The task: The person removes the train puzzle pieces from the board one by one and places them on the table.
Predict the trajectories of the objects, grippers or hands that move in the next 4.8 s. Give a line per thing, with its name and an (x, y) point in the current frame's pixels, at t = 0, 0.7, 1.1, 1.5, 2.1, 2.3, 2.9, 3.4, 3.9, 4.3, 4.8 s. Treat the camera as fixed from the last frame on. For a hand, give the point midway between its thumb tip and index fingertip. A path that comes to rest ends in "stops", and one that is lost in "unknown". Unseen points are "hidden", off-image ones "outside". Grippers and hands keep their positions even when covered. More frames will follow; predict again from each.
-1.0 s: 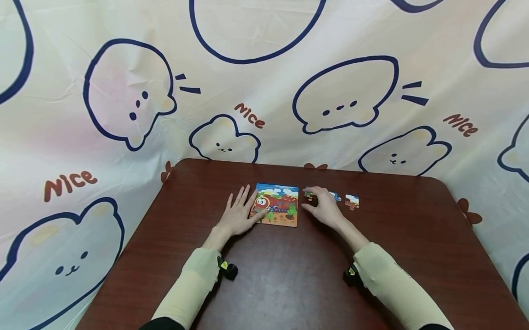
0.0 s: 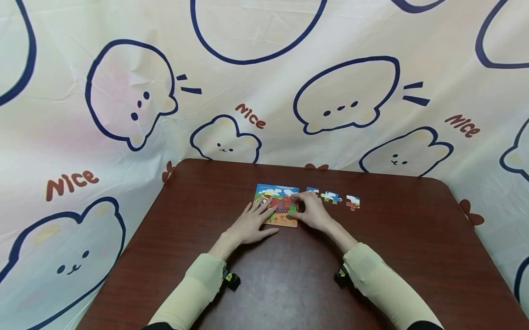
red-brown and green edge puzzle piece: (292, 207) (292, 206) (292, 206) (292, 207) (291, 207) (290, 207) (289, 207) (302, 208) (329, 211) (344, 214) (349, 216)
right hand: (284, 204) (284, 206) (283, 205) (283, 207) (285, 203) (285, 202) (287, 204) (301, 206) (329, 211) (343, 213) (349, 216)

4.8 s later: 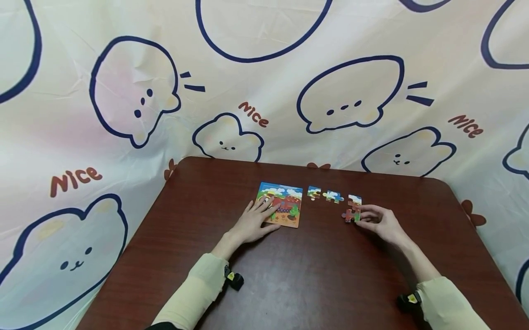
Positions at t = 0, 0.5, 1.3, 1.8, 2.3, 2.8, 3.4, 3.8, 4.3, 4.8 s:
right hand: (351, 215) (353, 218) (353, 219) (342, 209) (304, 204) (282, 200) (280, 202) stops

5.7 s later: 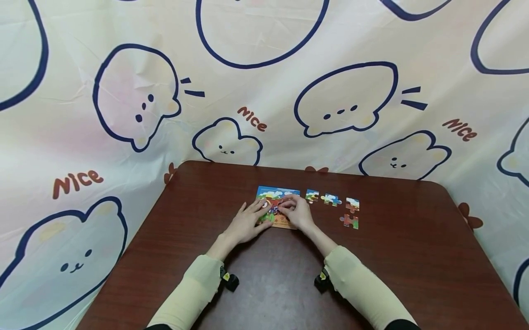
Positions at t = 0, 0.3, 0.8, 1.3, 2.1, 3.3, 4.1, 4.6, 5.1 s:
red puzzle piece with purple train wheels: (277, 207) (277, 207) (277, 207) (276, 207) (276, 205) (308, 211) (328, 214) stops
right hand: (274, 204) (274, 203) (274, 203) (273, 203) (271, 202) (306, 207) (327, 213) stops

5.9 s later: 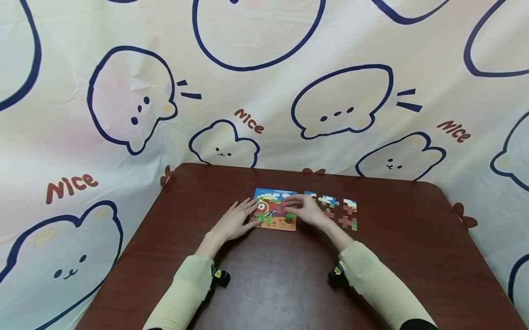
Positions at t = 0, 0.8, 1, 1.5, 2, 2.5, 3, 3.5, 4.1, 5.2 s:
train face puzzle piece: (262, 206) (262, 206) (262, 206) (262, 206) (262, 206) (262, 205) (261, 203) (262, 203) (267, 199) (298, 208)
right hand: (279, 204) (264, 206) (265, 205) (264, 206) (259, 207) (258, 207) (259, 204) (261, 203) (267, 200) (297, 208)

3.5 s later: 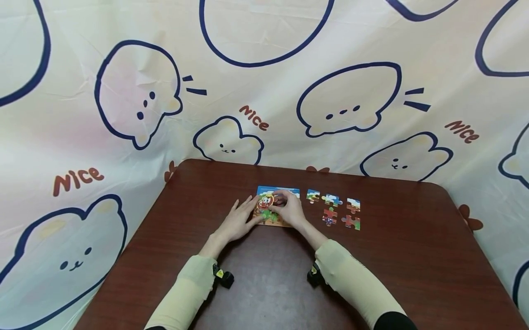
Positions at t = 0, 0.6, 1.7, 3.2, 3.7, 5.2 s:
train face puzzle piece: (265, 201) (271, 196) (302, 206) (309, 212) stops
left hand: (256, 207) (258, 212) (257, 214) (265, 214) (272, 220) (270, 220)
right hand: (265, 200) (271, 198) (301, 206) (289, 215) (284, 217) (281, 217)

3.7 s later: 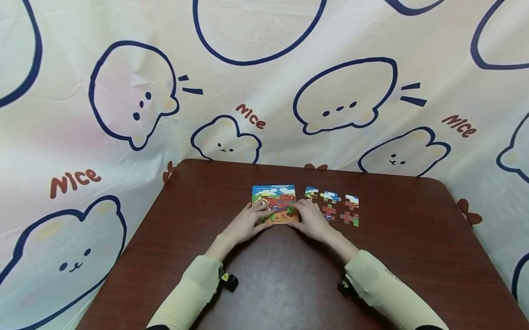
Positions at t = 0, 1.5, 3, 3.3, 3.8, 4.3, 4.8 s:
orange sand and cactus corner puzzle piece: (290, 215) (289, 215) (289, 213) (292, 212) (309, 216) (325, 225) (345, 233)
right hand: (283, 215) (279, 215) (286, 212) (290, 210) (304, 216) (322, 224) (342, 232)

